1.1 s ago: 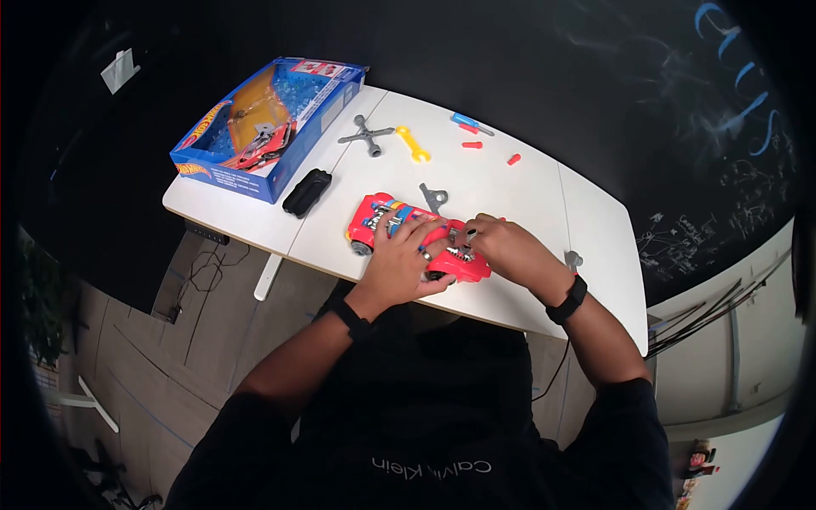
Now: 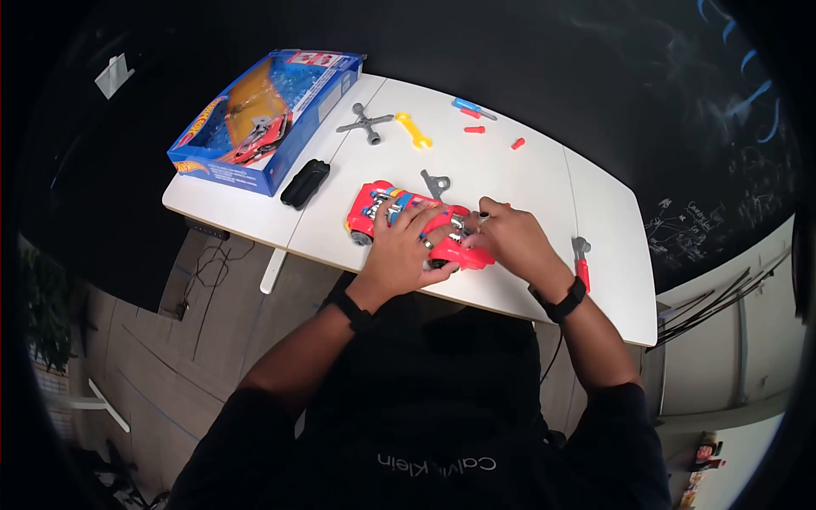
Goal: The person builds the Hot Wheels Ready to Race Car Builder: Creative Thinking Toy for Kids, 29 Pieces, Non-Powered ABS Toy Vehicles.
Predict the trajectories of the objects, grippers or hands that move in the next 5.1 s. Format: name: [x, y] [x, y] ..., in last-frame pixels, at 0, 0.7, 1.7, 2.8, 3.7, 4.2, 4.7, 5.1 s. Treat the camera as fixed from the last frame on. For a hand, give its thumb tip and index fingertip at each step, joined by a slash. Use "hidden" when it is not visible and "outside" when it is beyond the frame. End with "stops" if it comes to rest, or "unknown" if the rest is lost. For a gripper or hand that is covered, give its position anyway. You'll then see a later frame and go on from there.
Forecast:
red toy race car with yellow underside: [418, 226] [418, 226] [418, 226] [418, 226] [418, 226] [418, 226] [429, 222] [440, 222]
left hand: [453, 261]/[448, 226] [453, 263]/[448, 226] [456, 268]/[454, 230] [460, 269]/[461, 228] [386, 216]/[373, 186] [355, 240]/[352, 205] [364, 238]/[360, 217] [377, 244]/[370, 200]
right hand: [475, 237]/[474, 225] [475, 234]/[472, 227] [486, 241]/[477, 236] [486, 247]/[475, 222] [519, 273]/[533, 256] [478, 278]/[512, 213] [468, 269]/[483, 222] [484, 264]/[502, 232]

